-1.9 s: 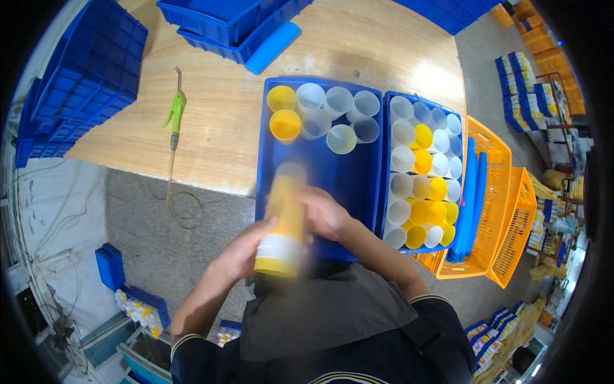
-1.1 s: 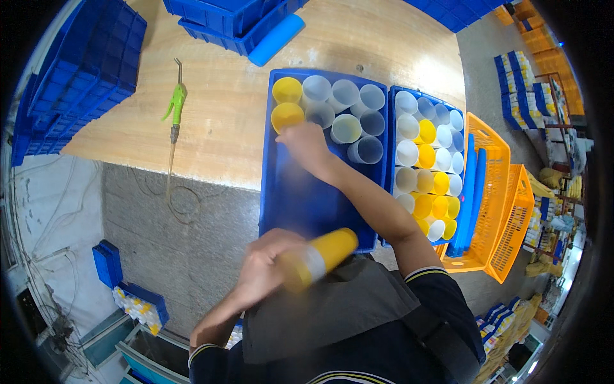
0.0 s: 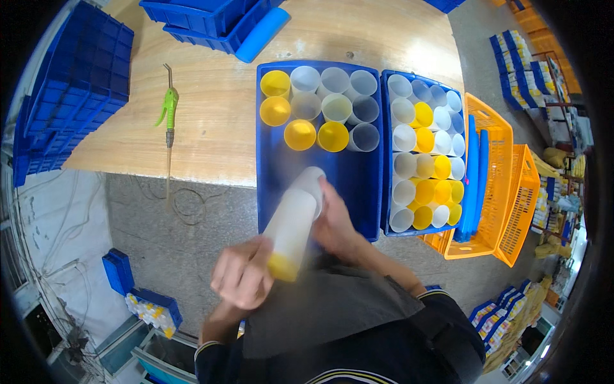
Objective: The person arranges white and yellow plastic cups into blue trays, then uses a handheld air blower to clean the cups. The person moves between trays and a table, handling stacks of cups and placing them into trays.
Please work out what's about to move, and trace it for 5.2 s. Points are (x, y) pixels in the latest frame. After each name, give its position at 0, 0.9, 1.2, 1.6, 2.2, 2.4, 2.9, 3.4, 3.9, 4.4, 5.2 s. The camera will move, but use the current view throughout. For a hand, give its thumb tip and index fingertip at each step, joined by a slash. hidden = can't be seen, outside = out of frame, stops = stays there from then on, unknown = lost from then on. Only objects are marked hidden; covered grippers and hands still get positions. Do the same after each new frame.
long stack of yellow and white cups: hidden hidden hidden (451, 176) (451, 176) (451, 176) (451, 176) (451, 176) (440, 170) (442, 163) (448, 290)
orange basket with scraps: (518, 204) (518, 204) (518, 204) (518, 204) (505, 206) (503, 206) (515, 213) (507, 207) (499, 198) (511, 204) (515, 205)
white cup: (309, 187) (276, 147) stops
left hand: (268, 255)/(267, 241) (329, 160)/(336, 151) (362, 165)/(365, 158) (442, 241)/(447, 239) (456, 254)/(459, 247) (470, 249)/(473, 242) (506, 244)/(502, 234) (487, 240)/(483, 235) (431, 220)/(424, 218) (438, 209)/(420, 205) (481, 246)/(479, 240)
right hand: (317, 176)/(298, 179) (385, 191)/(356, 187) (421, 230)/(395, 213) (482, 237)/(477, 228) (488, 248)/(484, 251) (494, 247)/(491, 246) (503, 254)/(503, 254) (499, 253)/(498, 252) (496, 255)/(489, 254) (501, 256)/(500, 254) (470, 261)/(477, 241)

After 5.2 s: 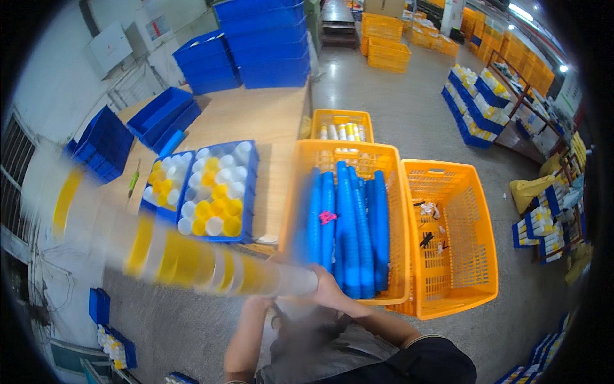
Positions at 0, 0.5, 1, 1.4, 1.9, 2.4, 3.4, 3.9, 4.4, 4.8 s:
long stack of yellow and white cups: (173, 257) (156, 333) (121, 293) (113, 272) (110, 264) (115, 270) (116, 294) (110, 289) stops
white cup: hidden hidden (149, 214) (150, 197) stops
white cup: hidden hidden hidden hidden hidden hidden (136, 230) (129, 209) stops
translucent cup: hidden hidden hidden hidden hidden hidden hidden (131, 222) (143, 217) (143, 217)
left hand: (272, 259)/(281, 257) (144, 272)/(163, 274) (113, 241)/(130, 246) (118, 226)/(131, 234) (119, 216)/(128, 228) (126, 216)/(136, 230) (117, 229)/(126, 241) (111, 229)/(120, 238) (118, 229)/(125, 240) (104, 233)/(118, 242)
right hand: (297, 294)/(300, 268) (173, 258)/(172, 248) (151, 207)/(148, 215) (148, 213)/(145, 224) (151, 209)/(148, 220) (158, 217)/(153, 223) (141, 223)/(142, 229) (140, 247)/(137, 232) (147, 244)/(145, 225) (139, 238)/(135, 223)

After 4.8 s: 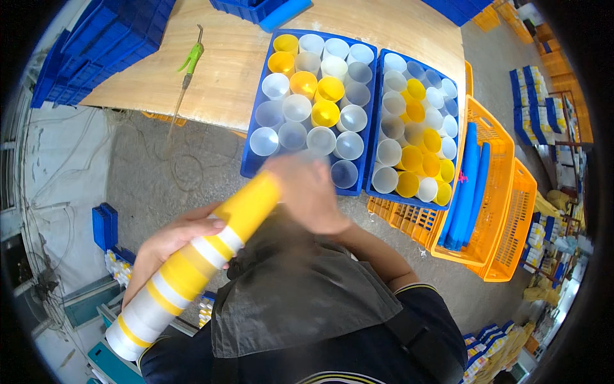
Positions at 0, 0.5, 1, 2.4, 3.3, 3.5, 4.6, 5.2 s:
long stack of yellow and white cups: (190, 269) (185, 272) (177, 220) (333, 7) hidden hidden hidden hidden
blue tray of cups: (313, 109) (313, 109) (313, 109) (216, 256) (203, 286) (196, 285) (144, 282) (140, 296)
green air blow gun: (193, 58) (193, 58) (193, 58) (200, 56) (165, 308) (145, 287) (100, 282) (106, 315)
yellow cup: hidden (253, 183) (257, 158) (132, 323) stops
left hand: (221, 220)/(237, 214) (217, 223)/(222, 211) (155, 135)/(176, 144) (230, 304)/(234, 304) (227, 303)/(235, 315) (222, 304)/(231, 308) (168, 302)/(176, 308) (158, 310)/(165, 319)
right hand: (280, 193)/(275, 165) (256, 217)/(233, 192) (256, 174)/(252, 143) (202, 64)/(215, 57) (182, 272)/(180, 262) (159, 256)/(158, 247) (109, 266)/(109, 258) (117, 298)/(116, 291)

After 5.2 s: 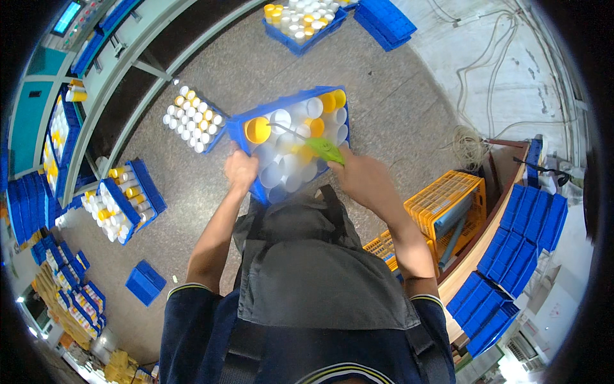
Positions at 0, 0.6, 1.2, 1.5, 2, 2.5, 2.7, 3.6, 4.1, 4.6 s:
blue tray of cups: (293, 142) (289, 125) (300, 120) (301, 117) (306, 109) (304, 97) (297, 89) (232, 18) outside outside
green air blow gun: (325, 150) (338, 174) (401, 116) (404, 114) (400, 127) (390, 123) (382, 136) outside (357, 19) (352, 80)
left hand: (253, 155)/(230, 142) (249, 143)/(232, 145) (252, 159)/(251, 162) (253, 159)/(253, 160) (256, 148)/(255, 150) (257, 127)/(253, 136) (255, 113)/(248, 122) (197, 57)/(197, 61) outside (252, 46)/(251, 51)
right hand: (330, 163)/(340, 152) (349, 181)/(358, 172) (407, 123)/(410, 120) (410, 122)/(412, 120) (407, 134)/(410, 130) (397, 134)/(400, 131) (393, 140)/(393, 134) outside (359, 21)/(365, 26) (345, 91)/(367, 87)

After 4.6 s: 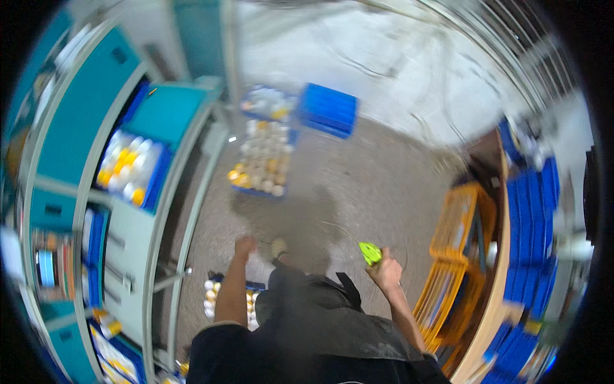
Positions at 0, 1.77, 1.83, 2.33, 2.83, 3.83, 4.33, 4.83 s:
blue tray of cups: hidden outside outside outside (413, 353) (415, 319) (392, 297) (357, 274)
green air blow gun: (370, 253) outside outside outside outside (467, 311) (442, 299) (400, 305)
left hand: (252, 236)/(254, 240) outside outside (420, 382)/(418, 378) (399, 354)/(391, 343) (386, 343)/(380, 341) (358, 326)/(354, 322) (327, 296)/(321, 300)
right hand: (370, 267)/(385, 253) outside outside outside outside (466, 316)/(469, 313) (443, 307)/(446, 300) (403, 313)/(405, 305)

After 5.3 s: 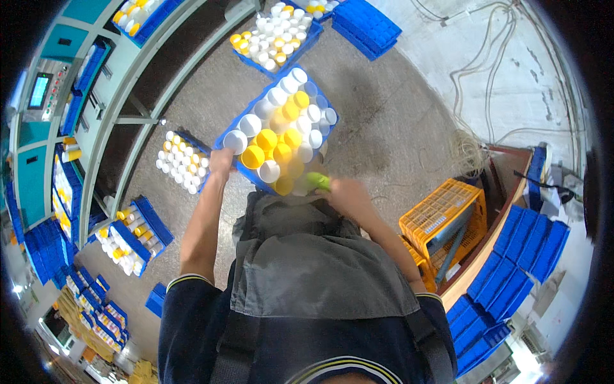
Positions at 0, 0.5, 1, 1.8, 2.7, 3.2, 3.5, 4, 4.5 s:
blue tray of cups: (278, 130) (285, 94) (290, 82) (291, 75) (269, 82) (276, 76) (273, 70) (242, 38) outside
green air blow gun: (319, 181) (374, 94) (392, 92) (397, 86) (350, 123) (356, 99) (366, 85) (349, 3) (359, 23)
left hand: (231, 148)/(231, 154) (226, 126)/(225, 132) (226, 113)/(228, 119) (227, 107)/(229, 111) (227, 97)/(227, 105) (231, 92)/(232, 102) (227, 93)/(227, 104) (198, 79)/(200, 80) outside
right hand: (316, 192)/(331, 188) (372, 103)/(384, 103) (390, 100)/(402, 103) (394, 96)/(406, 100) (350, 130)/(364, 128) (355, 110)/(370, 104) (367, 96)/(378, 90) (349, 9)/(366, 9) (352, 28)/(367, 33)

